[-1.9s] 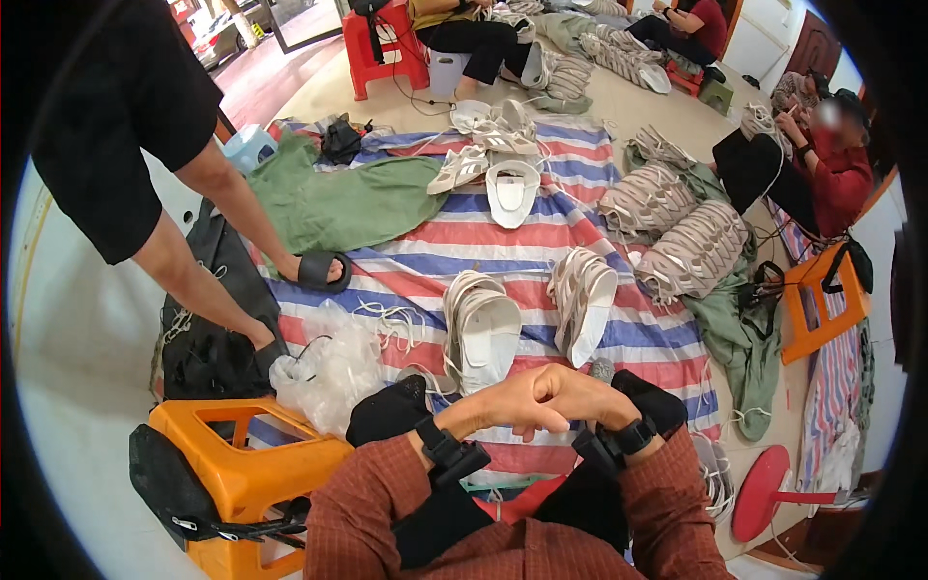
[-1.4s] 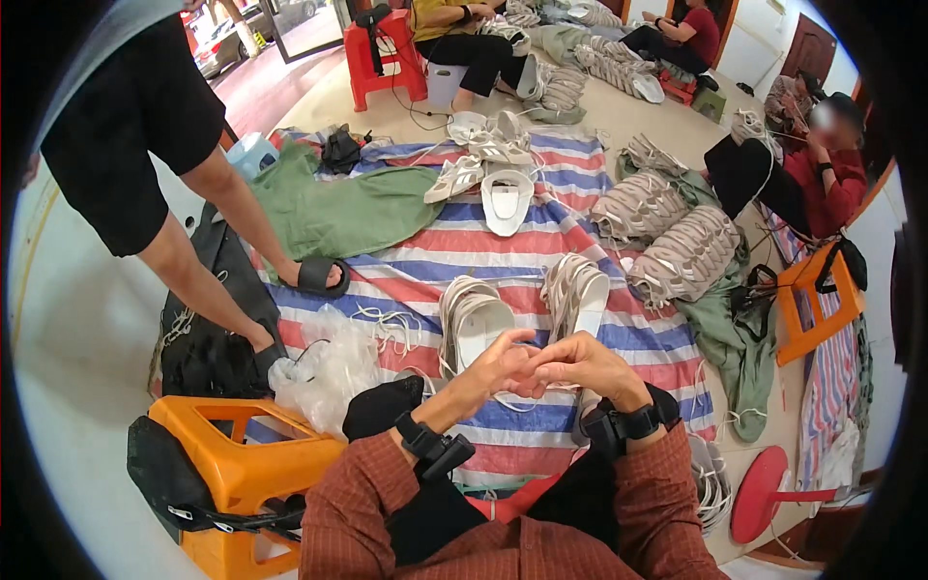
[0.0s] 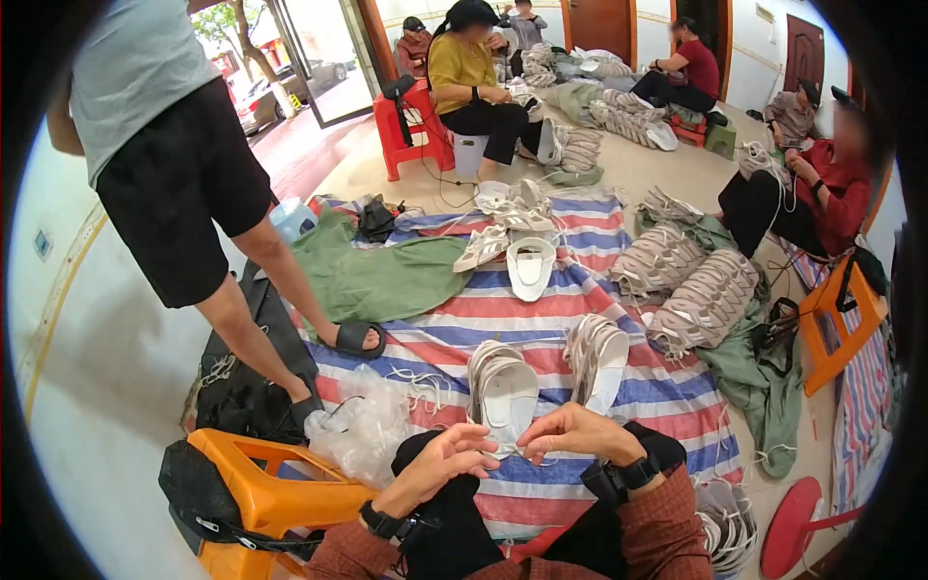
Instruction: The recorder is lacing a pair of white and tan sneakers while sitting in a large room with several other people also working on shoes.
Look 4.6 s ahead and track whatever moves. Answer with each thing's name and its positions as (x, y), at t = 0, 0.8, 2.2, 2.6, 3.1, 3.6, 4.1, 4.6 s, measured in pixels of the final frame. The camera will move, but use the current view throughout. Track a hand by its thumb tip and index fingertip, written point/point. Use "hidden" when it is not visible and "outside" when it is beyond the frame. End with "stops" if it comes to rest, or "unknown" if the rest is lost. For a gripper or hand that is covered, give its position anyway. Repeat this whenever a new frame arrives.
nested stack of white and tan sneaker uppers: (502, 391) (502, 391) (502, 391) (502, 391) (502, 391) (509, 387) (567, 366) (616, 386)
left hand: (481, 455)/(488, 434) (572, 494)/(586, 469) (398, 447)/(393, 436) (445, 477)/(436, 459) (441, 475)/(437, 456) (445, 471)/(440, 454) (457, 468)/(453, 453) (437, 481)/(433, 459)
right hand: (530, 446)/(520, 446) (532, 451)/(520, 447) (519, 434)/(518, 437) (517, 403)/(516, 413) (467, 401)/(495, 394) (513, 392)/(511, 397) (598, 431)/(593, 414) (657, 394)/(648, 385)

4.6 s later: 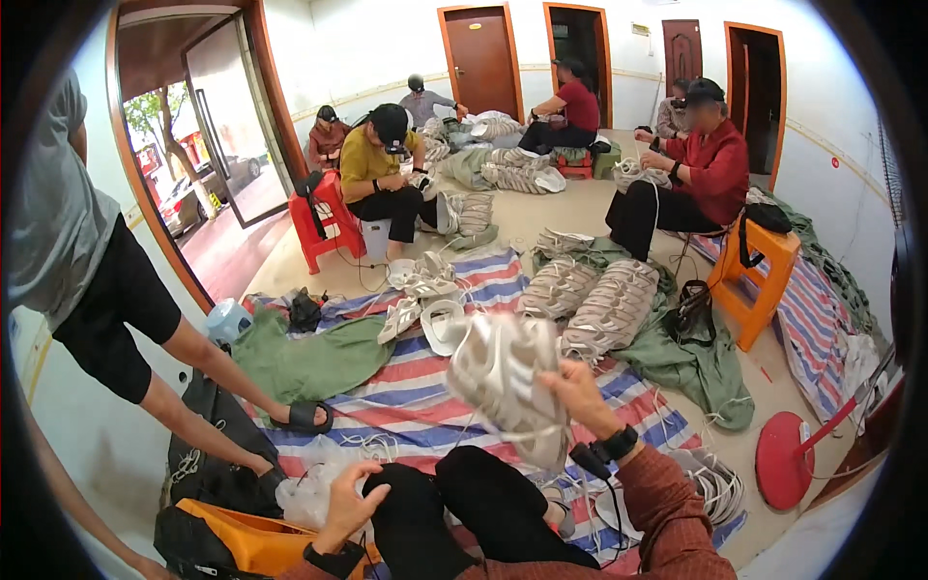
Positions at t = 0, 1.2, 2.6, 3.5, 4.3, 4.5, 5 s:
nested stack of white and tan sneaker uppers: (508, 384) (506, 436) (494, 488) (487, 493) (499, 495) (506, 493) (509, 499)
white shoelace: hidden (520, 464) (485, 500) (480, 488) (494, 492) (499, 491) (505, 497)
left hand: (387, 488)/(379, 470) (420, 462)/(446, 419) outside/(521, 579) (426, 471)/(425, 469) (459, 417)/(453, 424) (474, 424)/(486, 423) (484, 432)/(475, 441)
right hand: (539, 378)/(532, 375) (590, 400)/(557, 391) (528, 459)/(515, 456) (532, 465)/(523, 466) (475, 452)/(474, 436) (499, 454)/(496, 437) (503, 463)/(497, 439)

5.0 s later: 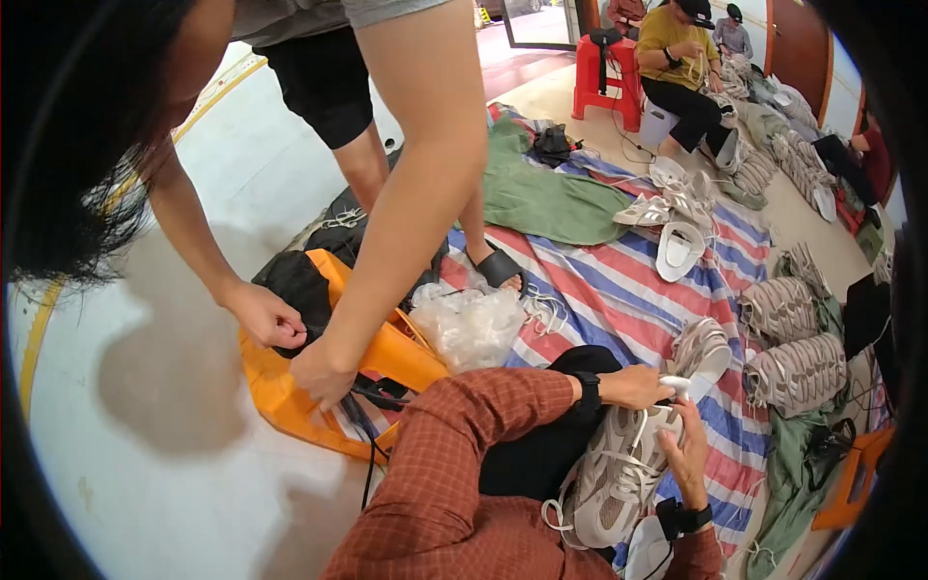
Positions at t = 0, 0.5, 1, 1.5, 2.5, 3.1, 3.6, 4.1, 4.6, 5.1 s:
white shoelace: (628, 464) (622, 464) (621, 473) (622, 470) (623, 463) (628, 465) (626, 461) (622, 457) (647, 466) (634, 454)
left hand: (672, 391)/(651, 389) (658, 393)/(638, 383) (659, 395)/(643, 383) (642, 394)/(636, 380) (598, 440)/(604, 435) (604, 452)/(607, 440) (597, 442)/(587, 445) (600, 447)/(587, 444) (562, 427)/(550, 438) (443, 289)/(465, 313)
right hand: (660, 436)/(674, 408) (643, 437)/(671, 395) (646, 447)/(671, 405) (652, 446)/(677, 402) (630, 490)/(643, 477) (650, 490)/(661, 476) (655, 475)/(658, 476) (651, 462)/(649, 464) (739, 512)/(737, 515) outside/(771, 575)

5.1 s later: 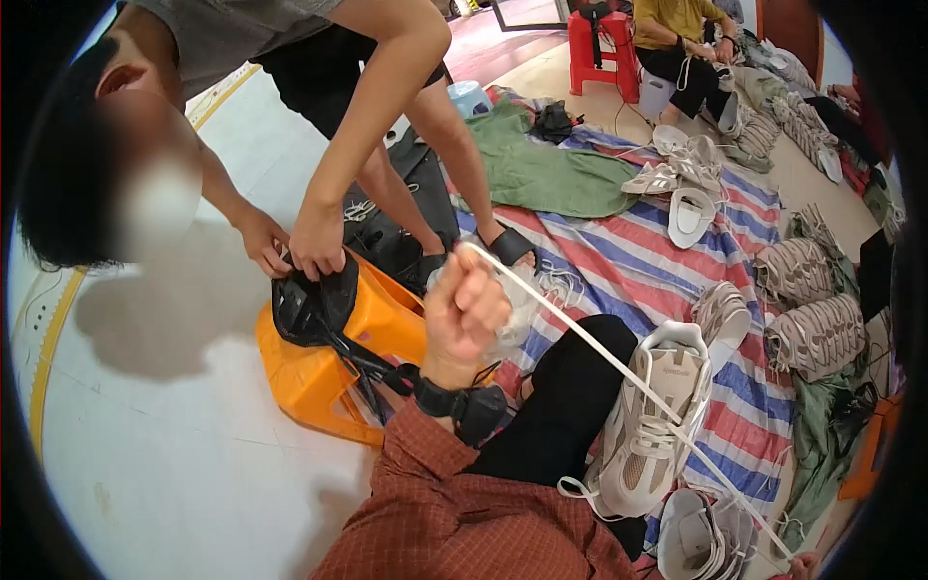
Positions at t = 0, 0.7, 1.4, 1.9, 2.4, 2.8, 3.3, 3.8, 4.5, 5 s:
white shoelace: (655, 420) (661, 424) (649, 410) (645, 404) (644, 404) (646, 405) (644, 408) (642, 410) (650, 409) (642, 407)
left hand: (445, 254)/(468, 275) (529, 292)/(529, 301) (613, 367)/(618, 361) (621, 408)/(639, 382) (620, 414)/(639, 381) (621, 412)/(638, 381) (621, 413)/(635, 382) (617, 410)/(632, 381) (631, 400)/(636, 382) (626, 364)/(631, 326)
right hand: (796, 556)/(799, 549) (788, 525)/(794, 517) (714, 450)/(715, 444) (657, 436)/(650, 422) stops

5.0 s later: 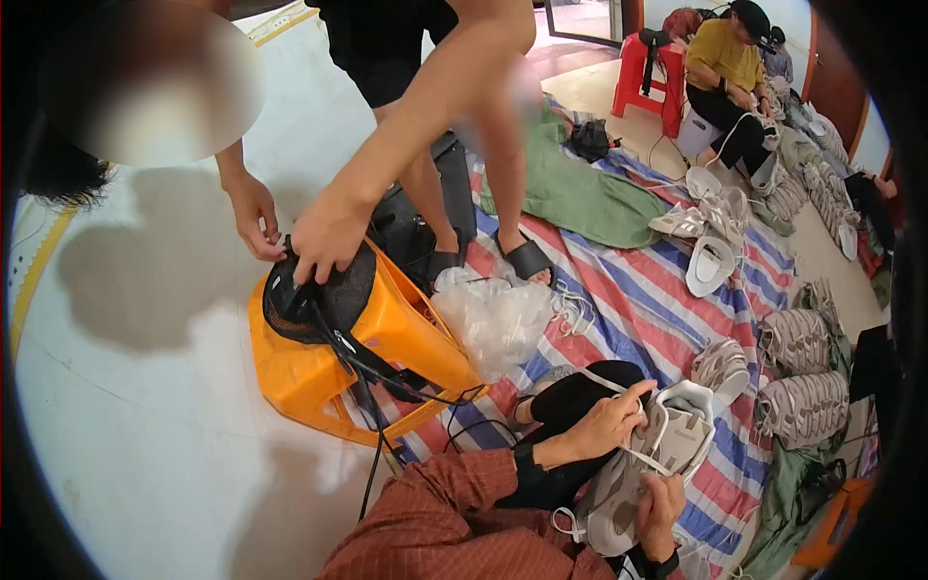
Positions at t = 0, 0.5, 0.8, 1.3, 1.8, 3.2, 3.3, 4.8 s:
white shoelace: (647, 461) (644, 462) (645, 461) (655, 474) (647, 480) (675, 490) (677, 491) (640, 477)
left hand: (640, 416)/(652, 381) (646, 420)/(650, 414) (626, 415)/(633, 400) (637, 457)/(652, 433) (660, 442)/(688, 413) (610, 559)/(615, 547) (623, 541)/(629, 531) (640, 309)/(648, 310)
right hand: (651, 490)/(648, 478) (651, 491)/(649, 477) (652, 489)/(653, 475) (683, 489)/(683, 484) (684, 487)/(681, 485) (652, 558)/(648, 532) (672, 565)/(665, 544) outside

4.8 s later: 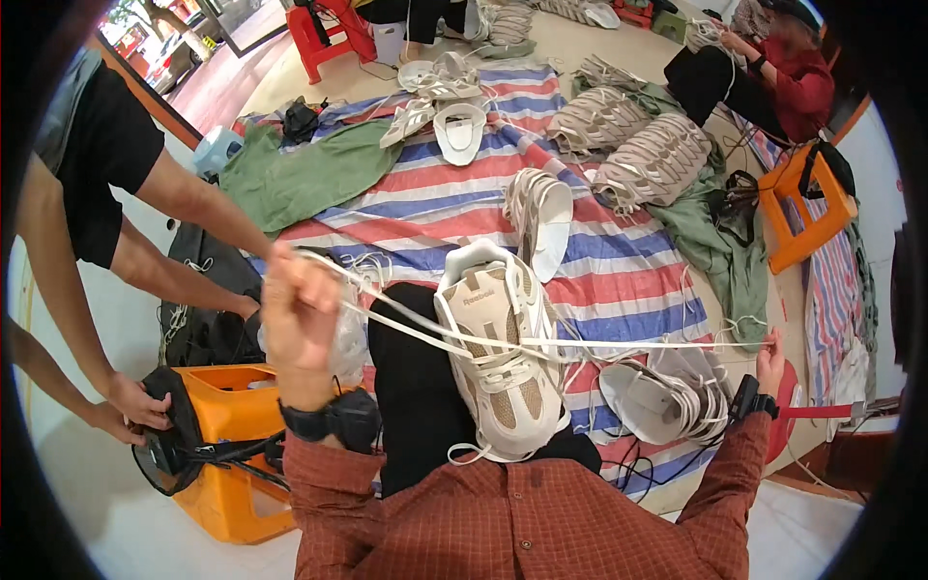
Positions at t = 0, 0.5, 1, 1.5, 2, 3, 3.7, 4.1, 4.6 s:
white shoelace: (506, 360) (502, 363) (500, 364) (499, 366) (495, 364) (493, 365) (475, 351) (485, 365) (419, 357)
left hand: (276, 269)/(288, 260) (246, 260)/(245, 242) (441, 300)/(435, 285) (472, 297)/(470, 275) (474, 302)/(476, 277) (474, 311)/(475, 276) (426, 268)/(437, 260) (390, 272)/(378, 252) (501, 344)/(504, 325)
right hand: (765, 348)/(774, 328) (756, 318)/(754, 306) (553, 329)/(552, 328) (527, 330)/(525, 321) (517, 333)/(516, 326) (510, 340)/(508, 332) (481, 352)/(474, 342) (511, 350)/(504, 338) (510, 310)/(482, 323)

